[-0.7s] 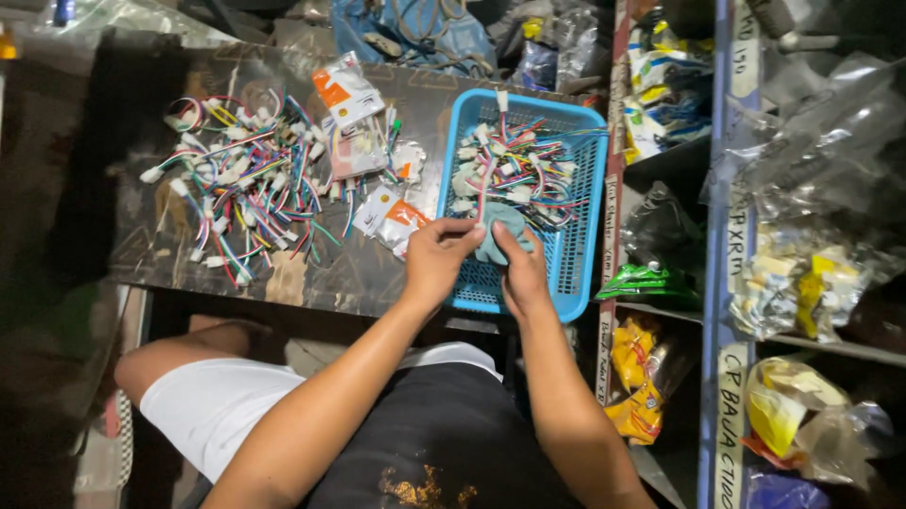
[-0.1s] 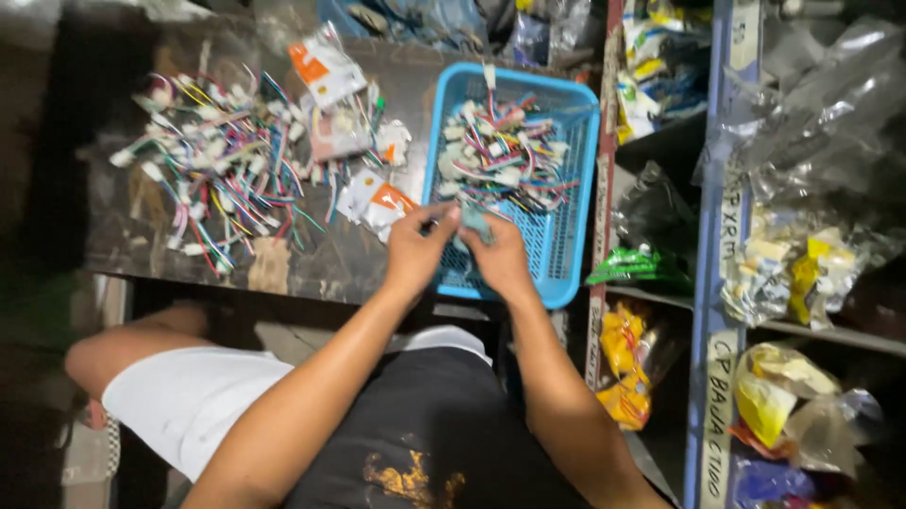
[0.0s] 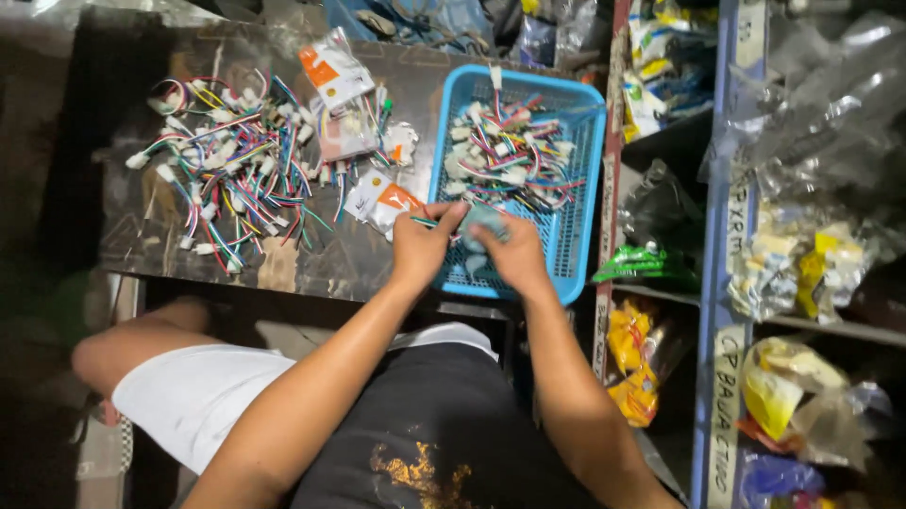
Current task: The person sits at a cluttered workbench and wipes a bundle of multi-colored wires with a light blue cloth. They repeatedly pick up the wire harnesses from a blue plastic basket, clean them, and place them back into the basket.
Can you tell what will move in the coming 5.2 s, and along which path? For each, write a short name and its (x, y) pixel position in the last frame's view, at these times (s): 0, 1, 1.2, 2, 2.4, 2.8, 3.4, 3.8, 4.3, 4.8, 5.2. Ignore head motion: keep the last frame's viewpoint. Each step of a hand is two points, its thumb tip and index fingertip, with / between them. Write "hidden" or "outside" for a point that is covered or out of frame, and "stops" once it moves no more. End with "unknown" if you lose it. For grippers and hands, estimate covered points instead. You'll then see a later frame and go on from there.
light blue cloth: (481, 226) (518, 220) (516, 220) (336, 224) (353, 233) (393, 216) (445, 200) (435, 200) (423, 200) stops
multi-colored wire harness with white connectors: (435, 222) (479, 229) (475, 222) (468, 219) (468, 219) hidden hidden hidden hidden hidden hidden
multi-colored wire harness with white connectors: hidden hidden hidden (326, 211) (337, 205) (352, 194) (417, 191) (402, 170) (388, 183) (387, 182) (377, 186)
left hand: (463, 211)/(462, 212) (470, 237)/(478, 224) (449, 230)/(455, 223) (345, 226)/(337, 214) (345, 215)/(333, 201) (353, 191)/(363, 195) (425, 203)/(426, 208) (420, 173)/(408, 149) (398, 177)/(396, 171) (398, 179)/(395, 165) (394, 189)/(389, 177)
right hand: (472, 234)/(475, 228) (497, 214)/(514, 214) (493, 223)/(517, 208) (340, 231)/(323, 199) (350, 228)/(343, 200) (402, 196)/(400, 170) (413, 179)/(419, 179) (421, 193)/(418, 180) (408, 196)/(409, 185) (409, 191)/(410, 179) (400, 195)/(396, 186)

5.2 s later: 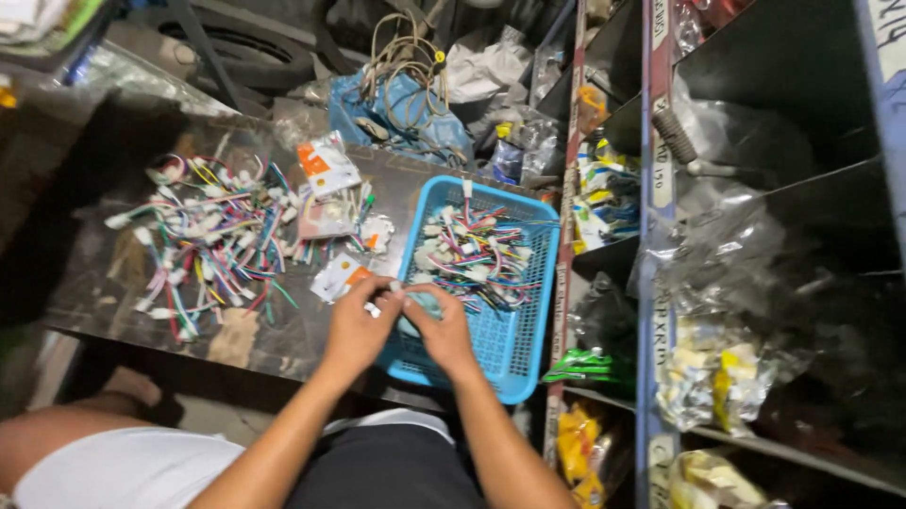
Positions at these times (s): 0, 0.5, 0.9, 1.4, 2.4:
light blue cloth: (419, 310) (450, 291) (410, 311) (412, 311) (458, 301)
multi-colored wire harness with white connectors: (385, 294) (377, 296) (380, 291) (381, 294) (399, 315)
left hand: (400, 300)/(397, 288) (392, 297)/(388, 287) (393, 292)/(389, 284) (399, 292)/(393, 287) (386, 296)/(396, 317)
right hand: (404, 305)/(401, 296) (471, 277)/(467, 260) (404, 302)/(404, 293) (398, 306)/(398, 299) (456, 291)/(459, 288)

